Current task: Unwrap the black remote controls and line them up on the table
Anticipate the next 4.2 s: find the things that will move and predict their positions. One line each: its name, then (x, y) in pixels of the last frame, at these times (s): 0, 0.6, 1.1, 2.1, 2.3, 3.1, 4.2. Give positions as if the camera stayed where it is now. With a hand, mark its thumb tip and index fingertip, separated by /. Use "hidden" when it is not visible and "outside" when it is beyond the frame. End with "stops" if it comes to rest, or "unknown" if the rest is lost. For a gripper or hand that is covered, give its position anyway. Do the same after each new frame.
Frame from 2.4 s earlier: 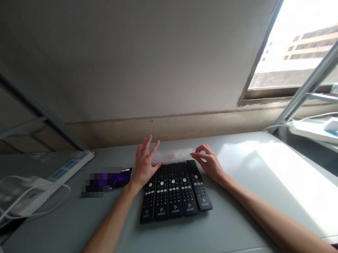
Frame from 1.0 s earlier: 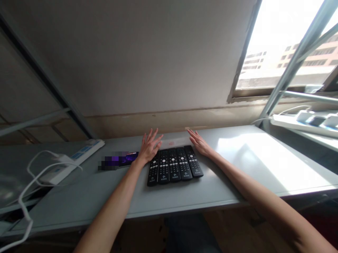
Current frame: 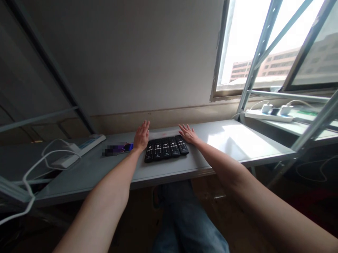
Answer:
clear plastic wrappers: (165, 134) (165, 134) (165, 134) (165, 134) (165, 134) (165, 134) (169, 127)
left hand: (149, 131)/(150, 121) (148, 136)/(158, 123) (152, 136)/(161, 125) (155, 132)/(158, 128) (156, 131)/(158, 128) (156, 131)/(158, 128) (165, 133)/(162, 122)

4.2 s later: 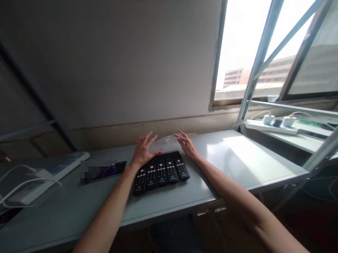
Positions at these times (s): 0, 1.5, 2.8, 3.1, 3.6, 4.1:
clear plastic wrappers: (166, 143) (162, 139) (169, 146) (168, 147) (168, 146) (159, 147)
left hand: (161, 151)/(157, 137) (161, 143)/(161, 147) (154, 151)/(157, 154) (152, 152)/(157, 151) (153, 153)/(159, 152) (161, 151)/(162, 139)
right hand: (178, 139)/(174, 135) (161, 155)/(161, 150) (161, 161)/(160, 158) (162, 160)/(163, 161) (163, 160)/(164, 162) (170, 146)/(168, 146)

